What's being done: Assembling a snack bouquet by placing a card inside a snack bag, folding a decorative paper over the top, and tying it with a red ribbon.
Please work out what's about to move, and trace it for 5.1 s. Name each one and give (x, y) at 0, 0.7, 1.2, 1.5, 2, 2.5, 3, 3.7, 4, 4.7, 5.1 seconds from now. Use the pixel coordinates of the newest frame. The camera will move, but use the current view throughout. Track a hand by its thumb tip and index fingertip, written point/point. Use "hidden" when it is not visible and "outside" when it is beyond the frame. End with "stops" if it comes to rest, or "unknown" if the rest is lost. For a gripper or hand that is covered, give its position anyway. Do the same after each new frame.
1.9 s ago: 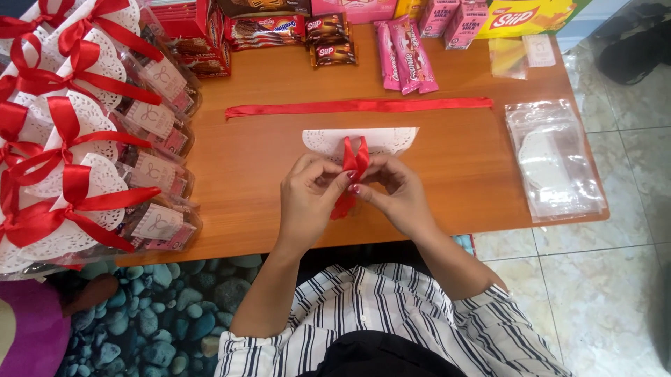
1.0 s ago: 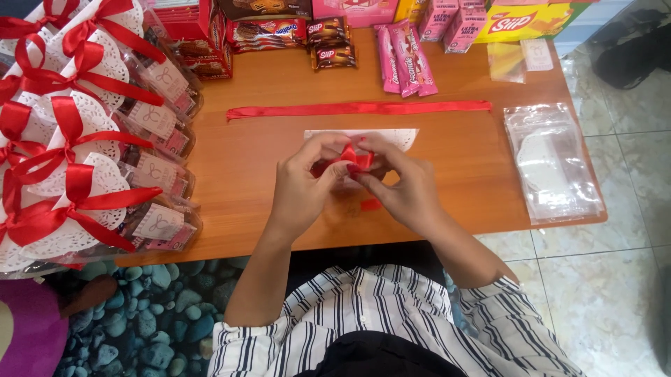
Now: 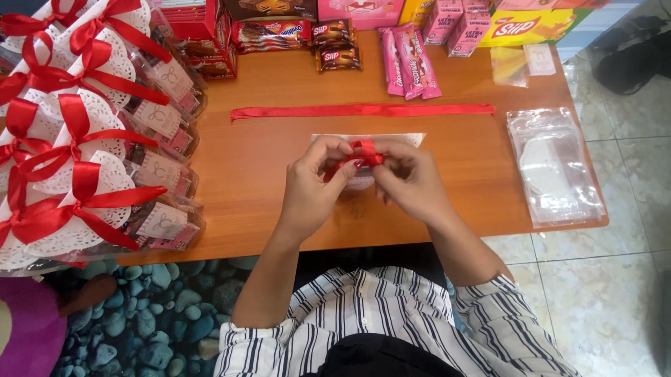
red satin ribbon: (364, 155) (369, 168) (370, 168) (361, 162) (356, 156) (354, 147) (353, 145) (358, 143) (357, 143) (359, 160) (360, 155)
left hand: (357, 161)/(352, 154) (358, 157)/(358, 139) (355, 159)/(358, 156) (358, 162)/(356, 150) (335, 152)/(335, 149) (314, 141)/(316, 143) (303, 136)/(306, 142) (335, 171)/(333, 161) (339, 150)/(343, 157) (328, 181)/(333, 182) (339, 178)/(343, 175)
right hand: (376, 168)/(360, 150) (381, 257)/(346, 258) (394, 183)/(398, 168) (368, 164)/(382, 160) (385, 164)/(379, 159) (408, 153)/(383, 156) (415, 144)/(395, 150) (390, 171)/(383, 153) (370, 158)/(369, 150) (376, 182)/(377, 175) (373, 202)/(380, 199)

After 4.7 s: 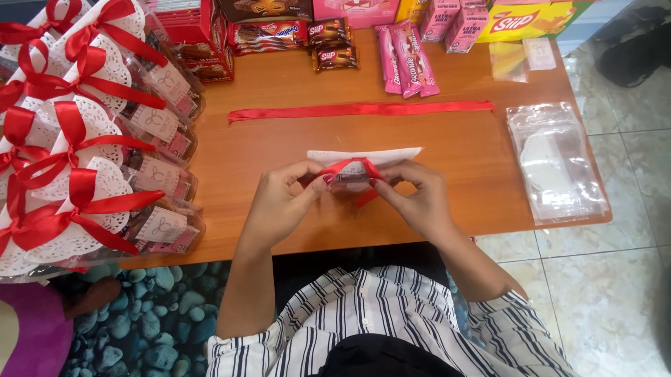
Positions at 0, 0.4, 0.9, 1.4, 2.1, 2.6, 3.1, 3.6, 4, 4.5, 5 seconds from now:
left hand: (325, 182)/(330, 183) (335, 180)/(340, 177) (341, 168)/(346, 162) (357, 169)/(357, 165) (351, 163)/(353, 165) (355, 165)/(347, 162) (356, 165)/(355, 168) (360, 167)/(360, 173) (353, 162)/(362, 168) (361, 165)/(353, 167) (353, 155)/(357, 159)
right hand: (374, 183)/(375, 175) (371, 203)/(377, 200) (369, 193)/(372, 190) (367, 164)/(368, 158) (368, 160)/(373, 151) (364, 169)/(365, 164) (369, 159)/(375, 166) (369, 158)/(376, 164) (370, 159)/(377, 163) (368, 159)/(371, 165) (366, 158)/(370, 164)

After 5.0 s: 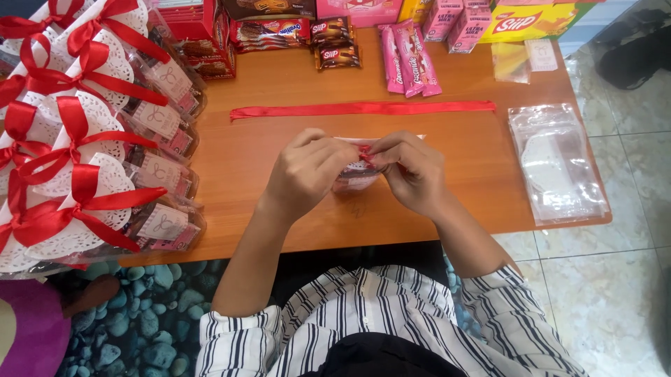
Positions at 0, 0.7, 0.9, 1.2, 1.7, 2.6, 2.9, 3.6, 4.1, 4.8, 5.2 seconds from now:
red satin ribbon: (365, 155) (365, 160) (361, 158) (360, 161) (353, 154) (355, 150) (366, 156) (361, 157) (355, 151) stops
left hand: (357, 151)/(361, 155) (362, 157)/(365, 157) (351, 161)/(357, 151) (349, 154)/(341, 148) (324, 145)/(317, 159) (310, 138)/(301, 158) (378, 169)/(368, 148) (366, 174)/(364, 179) (328, 167)/(316, 163) (321, 158)/(320, 160) (336, 146)/(327, 139)
right hand: (368, 155)/(372, 160) (370, 162)/(365, 169) (369, 158)/(365, 165) (367, 162)/(364, 168) (377, 158)/(381, 166) (394, 148)/(398, 161) (397, 164)/(394, 173) (388, 143)/(388, 137) (382, 156)/(387, 148) (345, 171)/(344, 174) (350, 171)/(349, 173)

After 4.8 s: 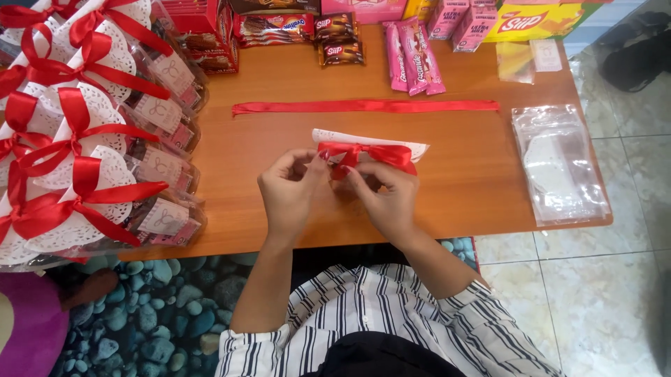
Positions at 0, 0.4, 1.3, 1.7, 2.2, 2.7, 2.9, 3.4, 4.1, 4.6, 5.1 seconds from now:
red satin ribbon: (355, 151) (357, 150) (362, 148) (372, 147) (370, 145) (379, 146) (381, 149) (381, 149) (340, 150) (341, 154) (347, 151)
clear snack bag with white doily top: (356, 163) (357, 164) (363, 166) (367, 167) (368, 168) (371, 169) (373, 170) (375, 169) (351, 175) stops
left hand: (325, 155)/(323, 157) (341, 143)/(331, 136) (354, 136)/(329, 124) (373, 148)/(367, 145) (370, 146)/(364, 150) (388, 142)/(383, 129) (381, 141)/(374, 144) (385, 158)/(374, 145) (324, 137)/(324, 134) (333, 148)/(316, 138) (346, 152)/(341, 144)
right hand: (349, 169)/(348, 171) (354, 169)/(353, 170) (386, 175)/(390, 178) (391, 153)/(397, 141) (407, 133)/(390, 132) (399, 141)/(402, 122) (399, 140)/(406, 121) (401, 131)/(403, 121) (356, 144)/(350, 141) (347, 143)/(348, 149) (360, 145)/(358, 151)

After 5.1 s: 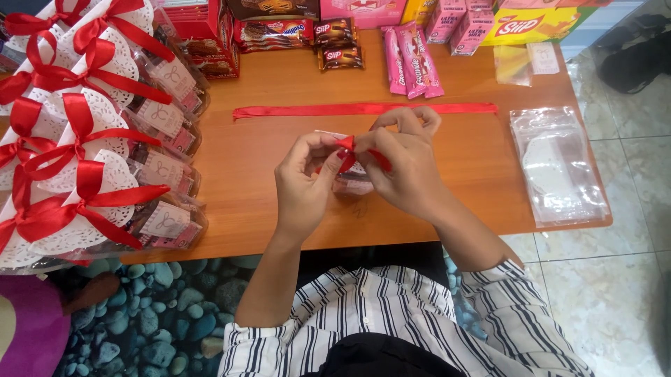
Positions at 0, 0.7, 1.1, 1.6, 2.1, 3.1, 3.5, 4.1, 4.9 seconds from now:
red satin ribbon: (347, 150) (349, 150) (353, 146) (364, 148) (366, 148) (365, 143) (365, 123) (362, 115) (374, 111)
clear snack bag with white doily top: (353, 174) (356, 172) (356, 169) (361, 166) (365, 167) (362, 164) (362, 150) (363, 137) (371, 142)
left hand: (346, 151)/(341, 143) (348, 138)/(347, 128) (341, 129)/(335, 121) (340, 154)/(336, 142) (351, 144)/(349, 140) (341, 137)/(346, 133) (341, 159)/(309, 119) (346, 149)/(330, 138) (375, 111)/(371, 113)
right hand: (360, 144)/(358, 150) (355, 150)/(355, 148) (356, 155)/(355, 141) (387, 178)/(394, 168) (387, 155)/(388, 154) (384, 164)/(391, 148) (385, 164)/(424, 144) (392, 135)/(400, 115) (383, 117)/(384, 117)

